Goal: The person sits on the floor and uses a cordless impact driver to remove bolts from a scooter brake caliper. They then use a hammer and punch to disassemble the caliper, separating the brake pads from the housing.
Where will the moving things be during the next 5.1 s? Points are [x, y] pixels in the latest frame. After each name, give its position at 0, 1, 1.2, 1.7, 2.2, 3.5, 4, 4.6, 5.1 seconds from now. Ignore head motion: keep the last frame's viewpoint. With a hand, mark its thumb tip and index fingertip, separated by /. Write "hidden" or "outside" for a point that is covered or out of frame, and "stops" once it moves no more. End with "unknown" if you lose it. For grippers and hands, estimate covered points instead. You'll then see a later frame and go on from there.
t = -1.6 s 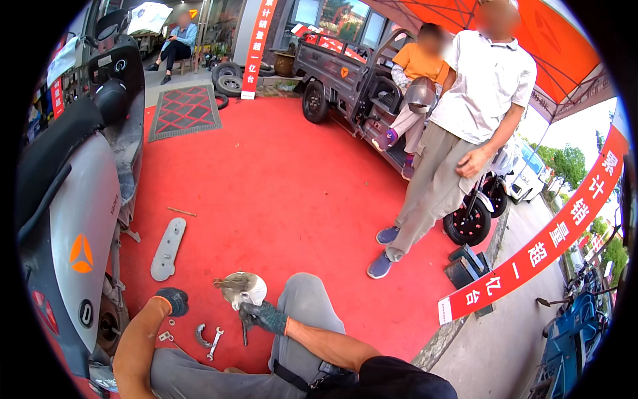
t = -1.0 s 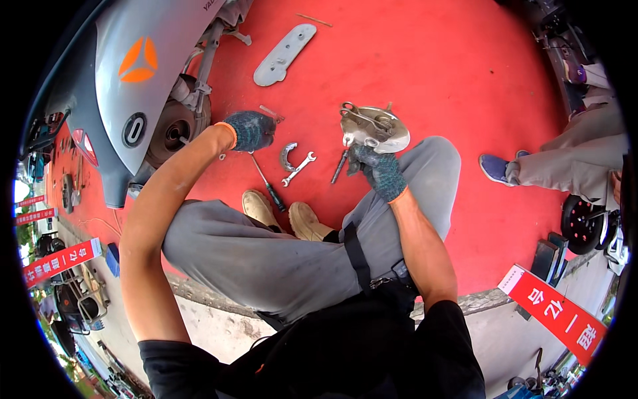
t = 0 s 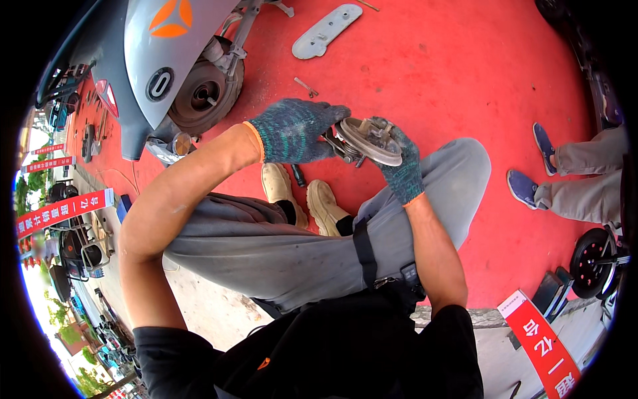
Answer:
round silver brake housing plate: [367, 141] [350, 134] [322, 130] [260, 153] [263, 163] [281, 135] stops
left hand: [329, 151]/[345, 114] [351, 145]/[336, 125] [319, 137]/[309, 119] [257, 153]/[247, 149] [258, 166]/[253, 156] [277, 180]/[272, 169] [237, 276]/[222, 253] [237, 296]/[235, 278] [200, 241]/[196, 229]
right hand: [371, 143]/[373, 121] [354, 164]/[352, 169] [348, 174]/[350, 169] [349, 168]/[349, 158] [346, 177]/[347, 169] [336, 162]/[335, 152] [287, 177]/[283, 170] [257, 221]/[253, 216] [230, 199]/[234, 199]

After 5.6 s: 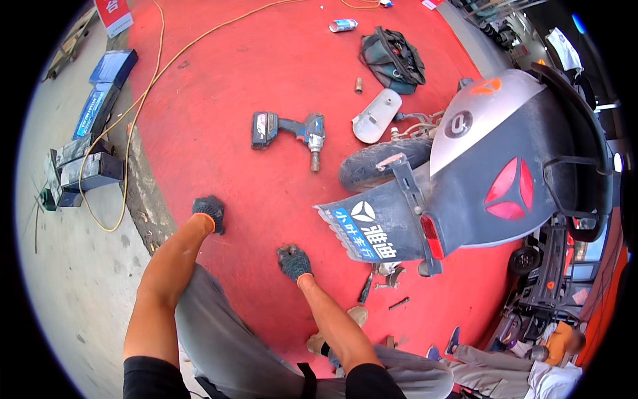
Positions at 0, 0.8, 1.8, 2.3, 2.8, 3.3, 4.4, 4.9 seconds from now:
cordless impact driver: [290, 130] hidden [303, 289] [309, 275] [349, 296] [390, 304] [373, 298] [363, 298]
long black socket bit: [399, 303] [399, 303] [399, 303] [399, 303] [399, 303] [392, 305] [358, 298] [356, 298]
short steel socket: [315, 162] hidden [301, 285] [338, 269] [355, 226] stops
left hand: [221, 232]/[216, 212] [261, 130]/[269, 120] [258, 287]/[258, 269] [265, 276]/[265, 258] [295, 301]/[299, 284] [335, 299]/[334, 293] [319, 294]/[321, 287] [316, 300]/[318, 289]
right hand: [279, 251]/[281, 254] [352, 338]/[351, 332] [321, 299]/[325, 287] [345, 279]/[345, 272] [380, 303]/[383, 298] [389, 304]/[386, 304] [371, 302]/[363, 301] [364, 304]/[362, 297]

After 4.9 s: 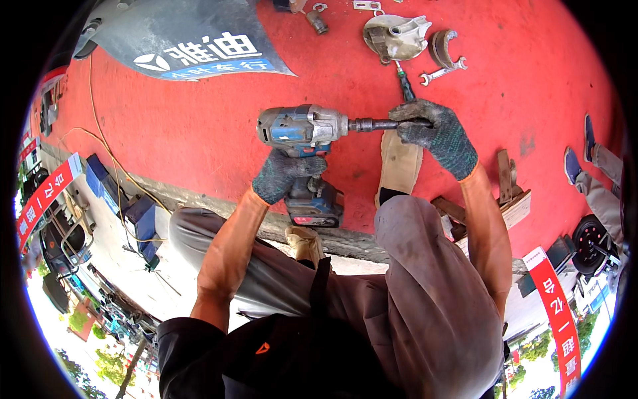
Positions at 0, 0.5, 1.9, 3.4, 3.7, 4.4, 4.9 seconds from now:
round silver brake housing plate: [396, 37] [396, 37] [369, 74] stops
cordless impact driver: [303, 155] [295, 152] [271, 165] [281, 165] [280, 164] [275, 155] [277, 152]
long black socket bit: [384, 125] [363, 98] [314, 99] [322, 100] [322, 97] [317, 94] [315, 93]
left hand: [319, 164]/[319, 144] [312, 155]/[309, 138] [277, 158]/[277, 147] [290, 161]/[291, 148] [292, 160]/[290, 147] [286, 150]/[287, 141] [285, 143]/[285, 140]
right hand: [402, 129]/[394, 116] [420, 85]/[420, 72] [390, 76]/[382, 71] [394, 82]/[388, 76] [394, 81]/[391, 70] [391, 78]/[387, 73] [398, 81]/[397, 86]

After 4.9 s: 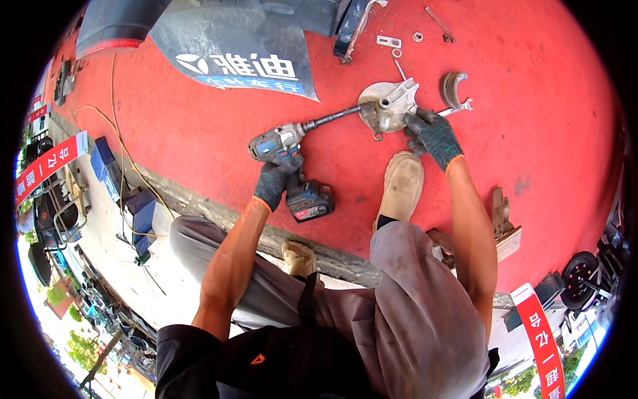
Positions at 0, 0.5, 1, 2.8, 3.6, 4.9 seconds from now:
left hand: [297, 159]/[297, 157] [276, 175]/[265, 169] [281, 249]/[273, 239] [46, 190]/[47, 196] unknown
right hand: [409, 115]/[408, 119] [392, 167]/[390, 164] [242, 344]/[239, 337] unknown

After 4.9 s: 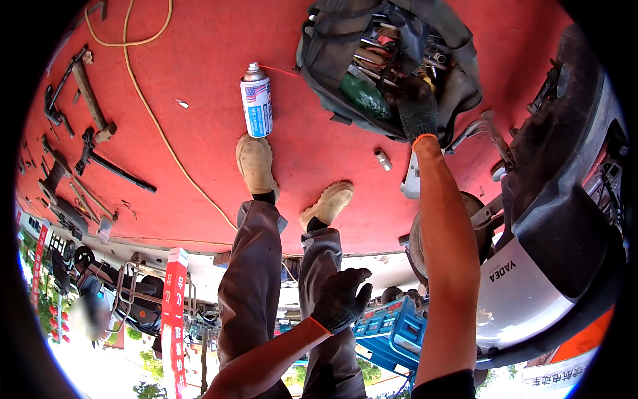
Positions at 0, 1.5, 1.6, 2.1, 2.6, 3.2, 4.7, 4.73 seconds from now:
wooden-handled sledge hammer: [93, 103] [93, 103] [93, 103] [93, 103] [93, 103] [93, 103] [100, 91] [99, 92]
left hand: [368, 287]/[368, 274] [370, 270]/[368, 256] [370, 271]/[369, 256] [371, 265]/[368, 254] [363, 251]/[357, 238] [321, 346]/[323, 338] [102, 257]/[107, 249] [101, 255]/[108, 248]
right hand: [396, 90]/[403, 83] [431, 110]/[423, 110] [432, 110]/[426, 110] [443, 89]/[443, 81] [402, 196]/[404, 166] [329, 353]/[325, 340] [112, 132]/[107, 118] [109, 134]/[109, 120]

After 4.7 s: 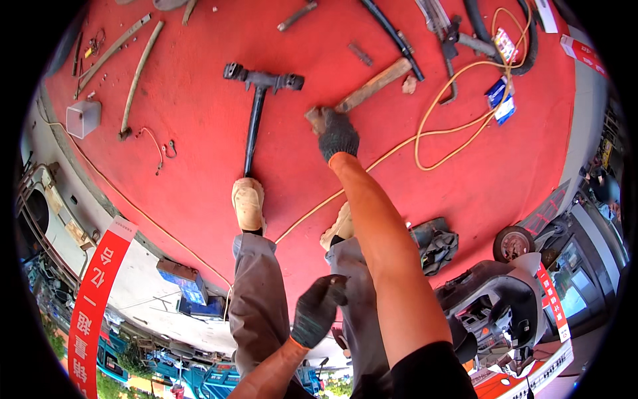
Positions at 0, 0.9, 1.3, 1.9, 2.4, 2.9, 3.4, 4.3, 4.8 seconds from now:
wooden-handled sledge hammer: [359, 95] [379, 360] [303, 358] [289, 386] [281, 398] [260, 386] [252, 353] [269, 374] hidden
short grey metal tube: [478, 45] [478, 45] [478, 45] [478, 45] [478, 45] [478, 45] [478, 45] [484, 231] hidden
left hand: [339, 286]/[344, 281] [362, 357]/[360, 333] [289, 377]/[269, 362] outside/[254, 398] outside/[282, 397] outside/[256, 390] [271, 398]/[253, 383] [274, 398]/[260, 394] [69, 338]/[65, 337]
right hand: [317, 128]/[326, 116] [427, 343]/[396, 347] [419, 323]/[409, 313] [436, 311]/[433, 310] [478, 312]/[474, 316] [505, 257]/[499, 248] [498, 94]/[497, 81] [481, 236]/[480, 226] outside

